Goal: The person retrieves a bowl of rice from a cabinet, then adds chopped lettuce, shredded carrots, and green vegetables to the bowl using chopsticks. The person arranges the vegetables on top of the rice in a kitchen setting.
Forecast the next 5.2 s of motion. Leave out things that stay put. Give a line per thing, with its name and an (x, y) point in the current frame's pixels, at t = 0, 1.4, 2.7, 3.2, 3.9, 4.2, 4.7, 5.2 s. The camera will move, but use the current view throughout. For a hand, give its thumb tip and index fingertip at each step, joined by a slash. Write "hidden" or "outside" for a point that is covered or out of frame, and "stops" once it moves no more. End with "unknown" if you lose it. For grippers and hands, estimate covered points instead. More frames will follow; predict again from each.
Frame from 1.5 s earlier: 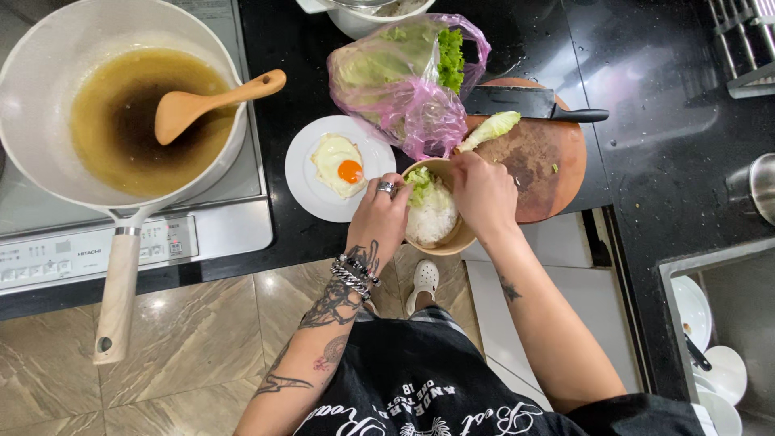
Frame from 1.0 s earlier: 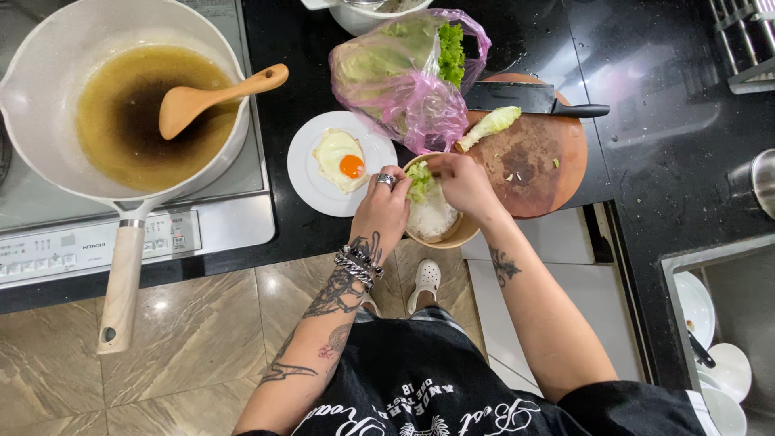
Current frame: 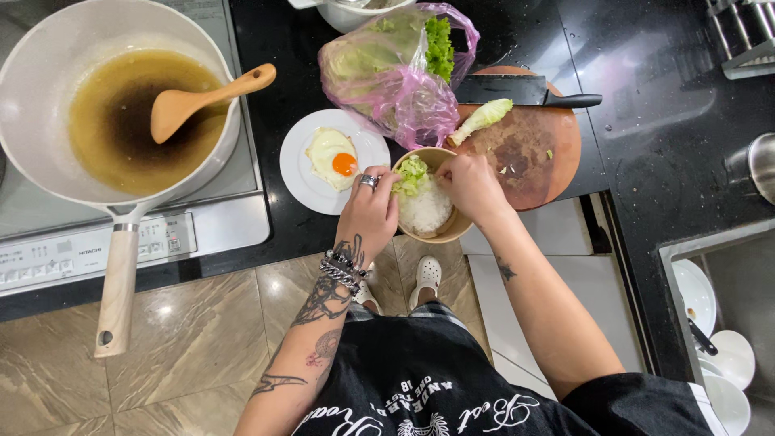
brown paper bowl of rice and lettuce: (431, 196) (414, 187) hidden (17, 311) outside outside outside outside
left hand: (394, 197)/(396, 177) (374, 187)/(373, 172) (122, 426)/(134, 402) outside outside outside outside outside
right hand: (438, 176)/(436, 172) (396, 177)/(392, 167) unknown

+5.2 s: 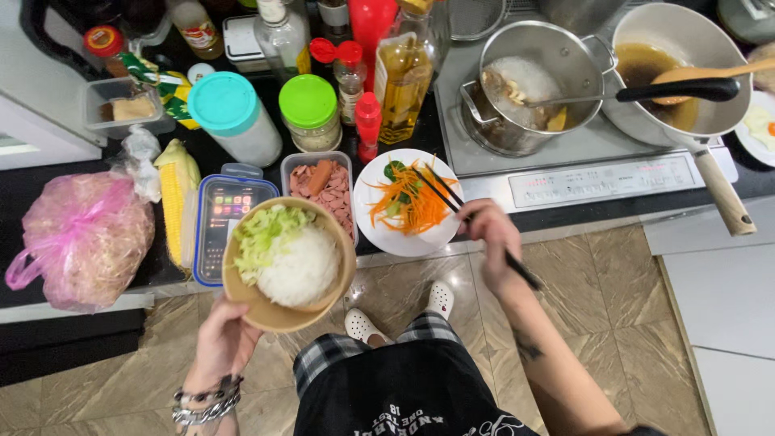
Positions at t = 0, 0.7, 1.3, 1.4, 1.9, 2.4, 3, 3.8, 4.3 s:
brown paper bowl of rice and lettuce: (289, 264) (329, 203) (325, 217) (323, 219) (327, 222) (331, 220) (329, 221) (335, 217) (369, 204)
pair of black chopsticks: (476, 225) (484, 240) (499, 229) (496, 229) (490, 223) (501, 212) (495, 226) (500, 208) (519, 194)
bunch of shredded carrots: (414, 202) (414, 202) (414, 202) (414, 202) (413, 203) (415, 196) (412, 197) (416, 191) (399, 190)
left hand: (243, 301)/(260, 271) (301, 247)/(307, 226) (300, 263)/(301, 240) (299, 265)/(300, 242) (303, 271)/(299, 246) (308, 268)/(304, 244) (305, 271)/(305, 247) (317, 265)/(310, 243) (345, 248)/(330, 229)
right hand: (481, 226)/(472, 233) (480, 230)/(471, 231) (492, 227)/(487, 228) (486, 223)/(481, 226) (498, 206)/(484, 220) (524, 196)/(506, 209) (503, 211)/(490, 220) (525, 193)/(506, 203) (542, 169)/(519, 188)

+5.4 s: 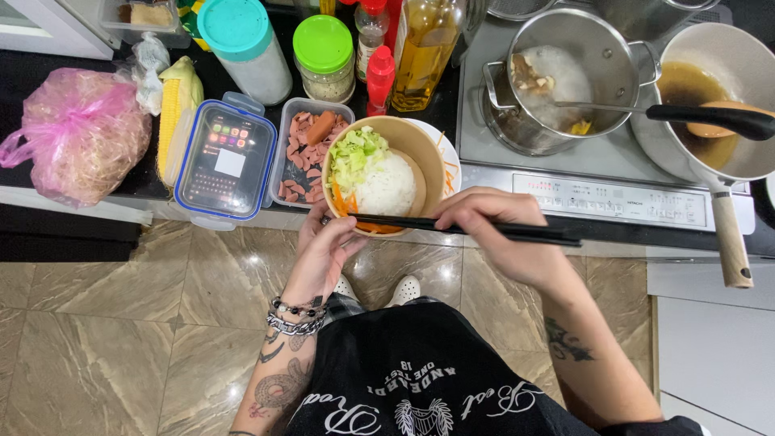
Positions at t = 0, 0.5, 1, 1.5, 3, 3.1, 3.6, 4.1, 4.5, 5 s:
brown paper bowl of rice and lettuce: (383, 177) (384, 186) (379, 188) (313, 170) (317, 168) (318, 168) (354, 163) (390, 158) (384, 161) (380, 164)
pair of black chopsticks: (463, 228) (458, 227) (473, 226) (525, 211) (478, 212) (482, 207) (520, 174) (480, 206) (502, 213) (461, 215)
bunch of shredded carrots: (366, 220) (370, 228) (361, 229) (304, 215) (307, 214) (308, 214) (343, 208) (375, 203) (368, 207) (366, 208)
bunch of shredded carrots: hidden hidden hidden (416, 179) (403, 177) (405, 171) (430, 124) (377, 180) (365, 190) (372, 194)
left hand: (347, 220)/(342, 197) (348, 229)/(341, 202) (342, 230)/(336, 203) (289, 221)/(289, 195) (291, 218)/(291, 192) (293, 217)/(293, 191) (328, 209)/(316, 189) (361, 205)/(343, 175) (355, 207)/(344, 186) (351, 209)/(341, 187)
right hand: (462, 209)/(447, 220) (459, 207)/(444, 219) (475, 206)/(461, 220) (539, 195)/(518, 206) (505, 199)/(492, 210) (510, 195)/(497, 207) (568, 159)/(546, 175) (501, 181)/(480, 201) (505, 190)/(488, 208) (466, 197)/(456, 213)

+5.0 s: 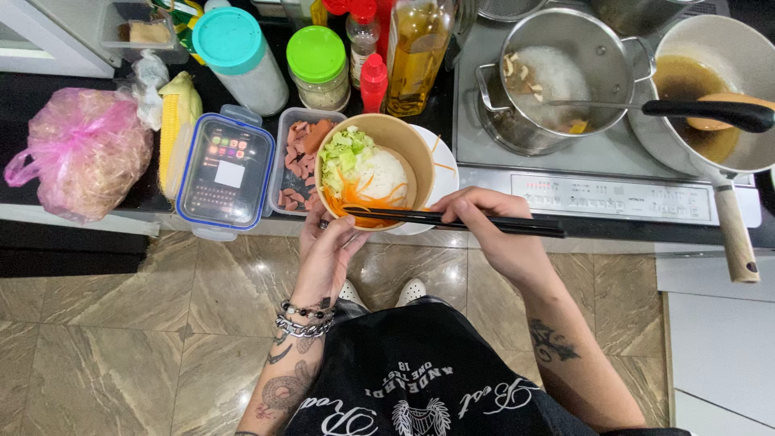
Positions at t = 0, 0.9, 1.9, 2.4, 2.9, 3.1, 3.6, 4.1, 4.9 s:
brown paper bowl of rice and lettuce: (374, 172) (367, 173) (283, 162) (300, 168) stops
pair of black chopsticks: (454, 222) (467, 227) (494, 216) (489, 218) (473, 226) (486, 236) (464, 229) (489, 219) (474, 205)
bunch of shredded carrots: (363, 216) (360, 215) (289, 209) (303, 214) stops
bunch of shredded carrots: (363, 205) (359, 203) (286, 203) (300, 209) stops
left hand: (347, 218)/(337, 196) (340, 220)/(330, 198) (276, 220)/(264, 194) (286, 226)/(276, 200) (290, 224)/(281, 195) stops
right hand: (459, 204)/(449, 219) (461, 211)/(457, 220) (489, 199)/(487, 201) (506, 208)/(491, 213) (482, 219)/(478, 220) (489, 226)/(487, 225) (464, 220)/(462, 220) (492, 204)/(488, 205) (470, 194)/(472, 193)

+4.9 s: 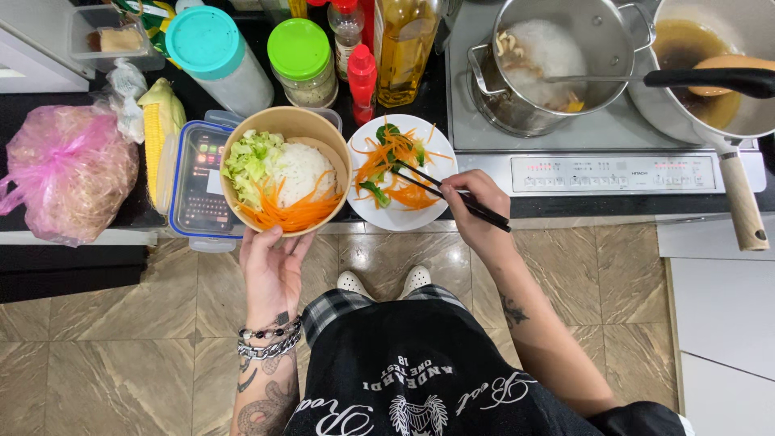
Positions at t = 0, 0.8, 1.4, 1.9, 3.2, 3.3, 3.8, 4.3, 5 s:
brown paper bowl of rice and lettuce: (286, 172) (295, 171) (295, 172) (297, 171) (300, 168) (299, 169) (298, 173) (297, 176) (299, 181)
pair of black chopsticks: (452, 196) (495, 200) (492, 195) (497, 214) (479, 157) (468, 152) (462, 158) (462, 167) (463, 158)
bunch of shredded carrots: (292, 217) (301, 216) (303, 216) (304, 215) (305, 213) (304, 214) (303, 218) (302, 220) (306, 224)
bunch of shredded carrots: (288, 210) (297, 208) (299, 210) (300, 209) (301, 207) (300, 208) (299, 212) (298, 214) (302, 218)
green vegetable piece: (397, 162) (413, 150) (415, 153) (436, 168) (406, 180) stops
left hand: (274, 228)/(266, 201) (282, 226)/(274, 199) (283, 227)/(276, 201) (285, 228)/(277, 202) (285, 224)/(278, 198) (285, 225)/(278, 199) (285, 229)/(277, 202) (284, 230)/(275, 204) (286, 235)/(280, 210)
right hand: (447, 186)/(449, 185) (506, 188)/(500, 193) (494, 182)/(490, 180) (489, 205)/(491, 200) (501, 147)/(487, 153) (485, 138)/(473, 144) (462, 148)/(458, 148) (459, 148)/(457, 152) (466, 141)/(462, 147)

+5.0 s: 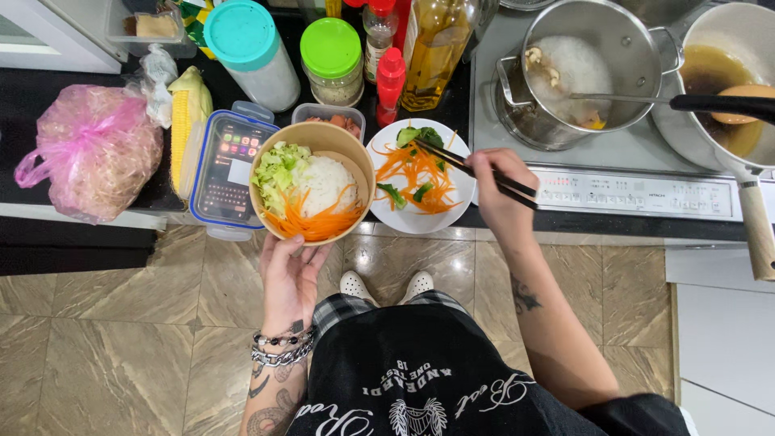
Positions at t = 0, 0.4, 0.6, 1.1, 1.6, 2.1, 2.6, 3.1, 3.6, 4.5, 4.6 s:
brown paper bowl of rice and lettuce: (312, 183) (309, 186) (306, 187) (301, 190) (298, 193) (295, 191) (307, 187) (328, 184) (312, 181) (363, 177) (367, 178)
pair of black chopsticks: (476, 172) (461, 214) (465, 209) (447, 223) (470, 253) (479, 259) (457, 251) (471, 227) (464, 216) (463, 218) (455, 222)
bunch of shredded carrots: (316, 226) (311, 230) (308, 230) (302, 233) (298, 235) (294, 233) (304, 229) (325, 226) (311, 224) (355, 219) (358, 221)
bunch of shredded carrots: (312, 220) (308, 224) (304, 224) (299, 227) (295, 229) (291, 227) (301, 223) (323, 220) (309, 217) (351, 214) (354, 216)
bunch of shredded carrots: hidden hidden hidden (393, 201) (400, 219) (399, 214) (408, 211) (413, 200) (398, 184) (348, 204) (345, 208)
left hand: (296, 236)/(291, 211) (292, 241)/(287, 215) (290, 242)/(284, 215) (285, 246)/(280, 216) (282, 249)/(275, 218) (279, 247)/(274, 217) (287, 242)/(283, 213) (304, 235)/(301, 208) (295, 235)/(289, 204) (337, 225)/(328, 201) (339, 227)/(330, 202)
right hand: (481, 155)/(476, 160) (450, 208)/(452, 204) (452, 204)/(453, 200) (438, 223)/(436, 215) (458, 249)/(456, 242) (476, 251)/(472, 245) (454, 244)/(454, 240) (480, 211)/(466, 218) (494, 208)/(478, 218) (476, 196)/(459, 213) (461, 202)/(448, 216)

